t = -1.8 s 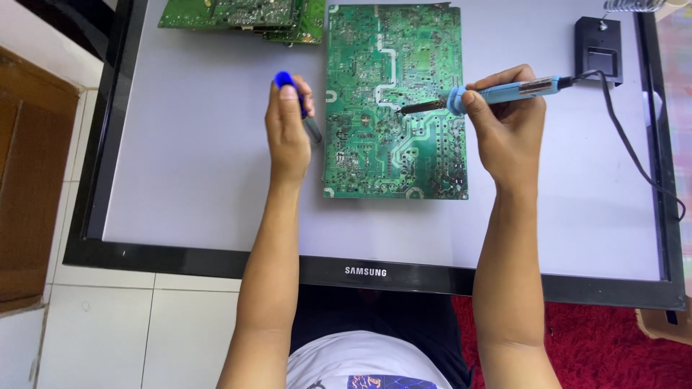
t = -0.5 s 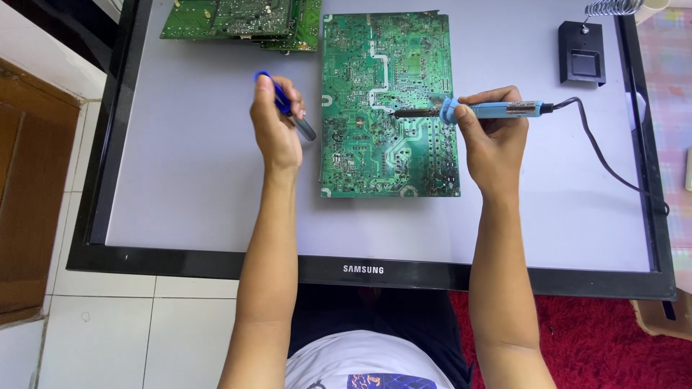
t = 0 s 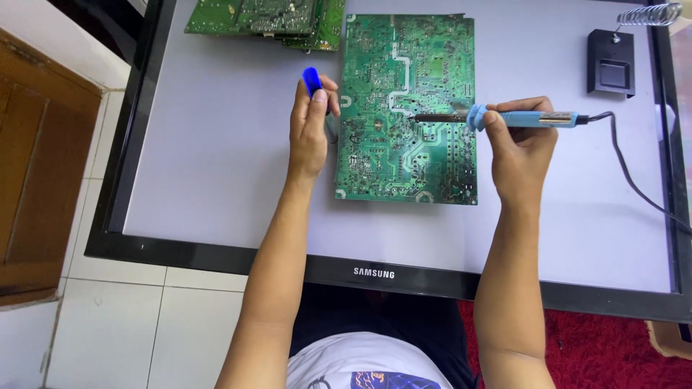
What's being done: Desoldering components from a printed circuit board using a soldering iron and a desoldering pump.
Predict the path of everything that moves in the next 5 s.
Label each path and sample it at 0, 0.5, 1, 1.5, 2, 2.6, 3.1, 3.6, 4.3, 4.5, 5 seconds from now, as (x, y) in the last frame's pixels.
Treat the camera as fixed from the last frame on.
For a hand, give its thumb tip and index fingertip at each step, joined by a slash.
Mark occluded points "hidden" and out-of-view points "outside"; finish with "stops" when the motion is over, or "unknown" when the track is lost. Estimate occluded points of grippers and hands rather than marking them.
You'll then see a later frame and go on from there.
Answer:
light blue soldering iron: (497, 119) (496, 125) (502, 120) (489, 106) (472, 65) (452, 42) (445, 57) (470, 61) (477, 108) (478, 117) (520, 120)
blue and grey desoldering pump: (321, 105) (299, 81) (312, 102) (293, 71) (312, 104) (318, 109) (308, 109) (317, 107) (281, 87) (312, 68) (378, 56)
left hand: (320, 93)/(335, 91) (289, 64)/(303, 62) (313, 89)/(319, 85) (262, 50)/(282, 53) (310, 92)/(314, 81) (313, 93)/(328, 89) (306, 98)/(312, 84) (314, 98)/(329, 90) (274, 76)/(284, 69) (294, 50)/(319, 47) (382, 45)/(391, 29)
right hand: (488, 110)/(502, 111) (487, 118)/(501, 118) (501, 110)/(510, 116) (492, 93)/(498, 100) (456, 62)/(470, 64) (440, 29)/(454, 36) (429, 61)/(441, 60) (458, 50)/(475, 54) (464, 95)/(475, 102) (472, 106)/(481, 111) (519, 108)/(529, 115)

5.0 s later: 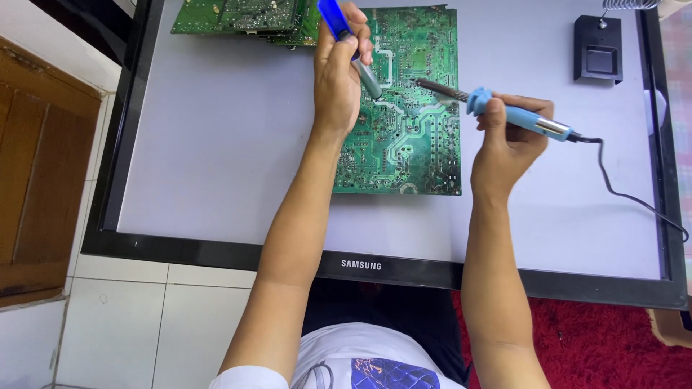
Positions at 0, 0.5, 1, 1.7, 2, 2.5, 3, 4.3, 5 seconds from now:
light blue soldering iron: (497, 109) (503, 110) (507, 114) (466, 105) (458, 99) (431, 48) (416, 53) (441, 78) (440, 97)
blue and grey desoldering pump: (351, 50) (367, 53) (367, 52) (288, 102) (289, 97) (286, 95) (285, 94) (290, 101) (334, 41)
left hand: (356, 39)/(362, 23) (369, 42)/(381, 36) (369, 42)/(386, 39) (274, 80)/(296, 94) (288, 83)/(302, 75) (281, 81)/(298, 74) (278, 81)/(295, 74) (286, 86)/(298, 83) (327, 24)/(347, 17)
right hand: (495, 97)/(507, 103) (503, 98)/(511, 104) (508, 100)/(514, 108) (463, 93)/(474, 101) (452, 89)/(463, 94) (413, 52)/(423, 45) (399, 61)/(407, 56) (419, 71)/(435, 73) (422, 94)/(435, 93)

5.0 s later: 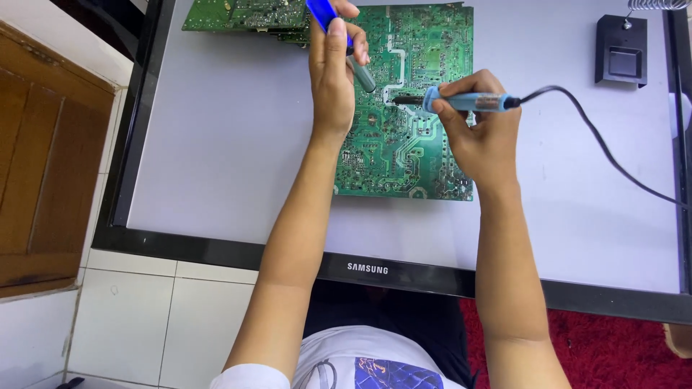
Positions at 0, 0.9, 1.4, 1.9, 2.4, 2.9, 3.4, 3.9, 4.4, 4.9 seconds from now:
light blue soldering iron: (451, 100) (521, 83) (525, 82) (486, 85) (476, 88) (473, 90) (471, 91) (469, 90) (437, 50) (459, 43)
blue and grey desoldering pump: (343, 43) (392, 55) (387, 52) (274, 93) (289, 92) (282, 95) (281, 94) (282, 95) (263, 76) (278, 69)
left hand: (336, 25)/(357, 18) (394, 46)/(415, 44) (410, 44)/(414, 41) (237, 71)/(281, 91) (287, 80)/(300, 71) (275, 82)/(289, 74) (276, 82)/(289, 75) (275, 82)/(292, 74) (252, 60)/(266, 57) (270, 50)/(281, 54)
right hand: (432, 98)/(446, 96) (512, 65)/(523, 75) (521, 65)/(528, 76) (478, 71)/(488, 81) (468, 74)/(478, 82) (461, 78)/(474, 83) (461, 79)/(473, 84) (457, 77)/(470, 83) (422, 45)/(434, 45) (444, 29)/(462, 34)

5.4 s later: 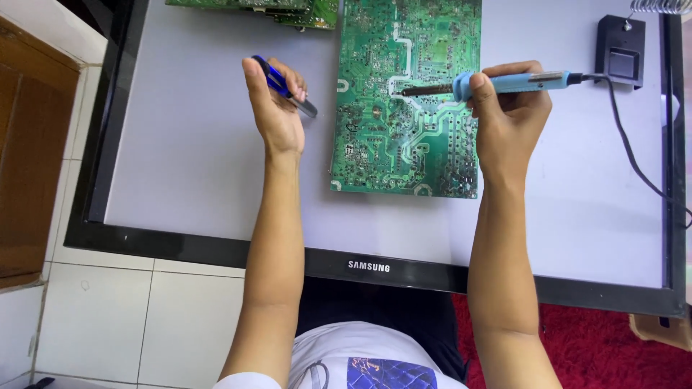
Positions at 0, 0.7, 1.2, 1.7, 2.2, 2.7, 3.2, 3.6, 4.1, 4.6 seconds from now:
light blue soldering iron: (487, 85) (487, 90) (485, 90) (484, 90) (489, 89) (494, 84) (492, 79) (493, 81) (493, 73) (493, 75)
left hand: (247, 63)/(291, 91) (288, 63)/(309, 60) (281, 65)/(303, 66) (291, 66)/(310, 71) (286, 66)/(305, 71) stops
right hand: (475, 72)/(487, 78) (479, 74)/(490, 83) (479, 75)/(490, 84) (477, 75)/(489, 84) (485, 73)/(495, 84) (493, 73)/(501, 77) (493, 72)/(503, 73) (491, 76)/(502, 73) (498, 59)/(500, 68) (495, 63)/(501, 70)

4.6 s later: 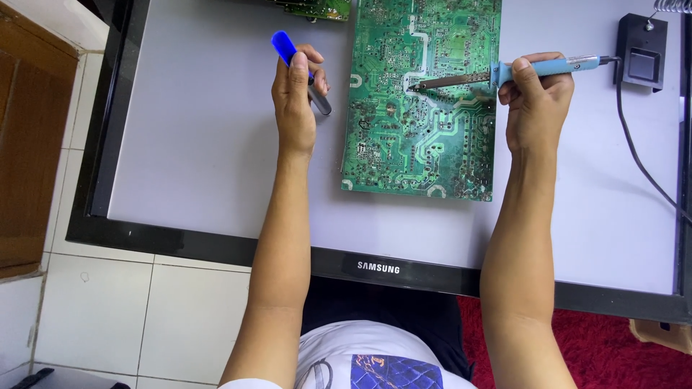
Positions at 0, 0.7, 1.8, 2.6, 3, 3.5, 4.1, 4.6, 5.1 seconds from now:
light blue soldering iron: (514, 72) (518, 72) (508, 59) (515, 81) (501, 62) (445, 29) (512, 76) stops
blue and grey desoldering pump: (303, 75) (305, 75) (293, 74) (297, 76) (298, 75) (293, 78) (341, 40) (375, 38) (385, 38)
left hand: (299, 59)/(320, 62) (302, 59)/(321, 64) (283, 58)/(301, 58) (286, 59)/(305, 62) (287, 59)/(306, 62) (279, 61)/(300, 61) (333, 24)/(358, 19) (367, 17)/(391, 19) (380, 18)/(402, 20)
right hand: (517, 60)/(522, 67) (521, 62)/(526, 66) (494, 49)/(504, 50) (519, 68)/(523, 77) (486, 50)/(504, 53) (428, 27)/(456, 32) (518, 56)/(523, 73) stops

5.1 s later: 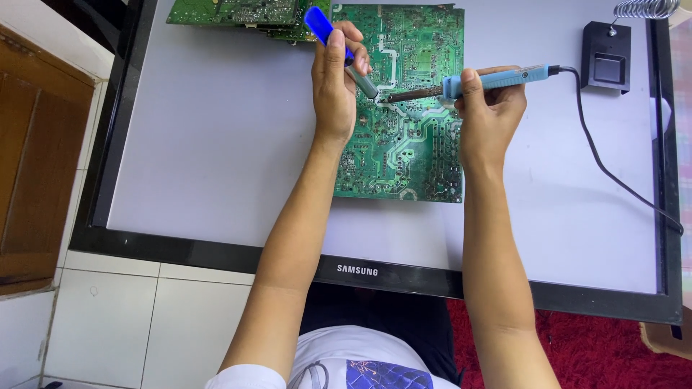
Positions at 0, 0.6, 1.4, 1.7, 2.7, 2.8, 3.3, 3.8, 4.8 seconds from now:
light blue soldering iron: (469, 84) (505, 78) (522, 83) (518, 83) (485, 87) (484, 88) (488, 87) (466, 90) (479, 86)
blue and grey desoldering pump: (344, 55) (366, 52) (271, 101) (295, 94) (288, 95) (288, 97) (290, 102) (297, 95) (295, 96)
left hand: (336, 38)/(359, 39) (369, 45)/(388, 39) (237, 79)/(277, 104) (290, 77)/(312, 82) (285, 86)/(298, 87) (285, 86)/(299, 88) (268, 91)/(301, 107) (297, 84)/(320, 86) (293, 84)/(313, 89)
right hand: (470, 69)/(478, 78) (509, 61)/(514, 76) (528, 65)/(531, 76) (524, 65)/(528, 77) (480, 70)/(490, 80) (480, 71)/(490, 82) (486, 70)/(494, 83) (464, 74)/(474, 87) (469, 70)/(480, 80)

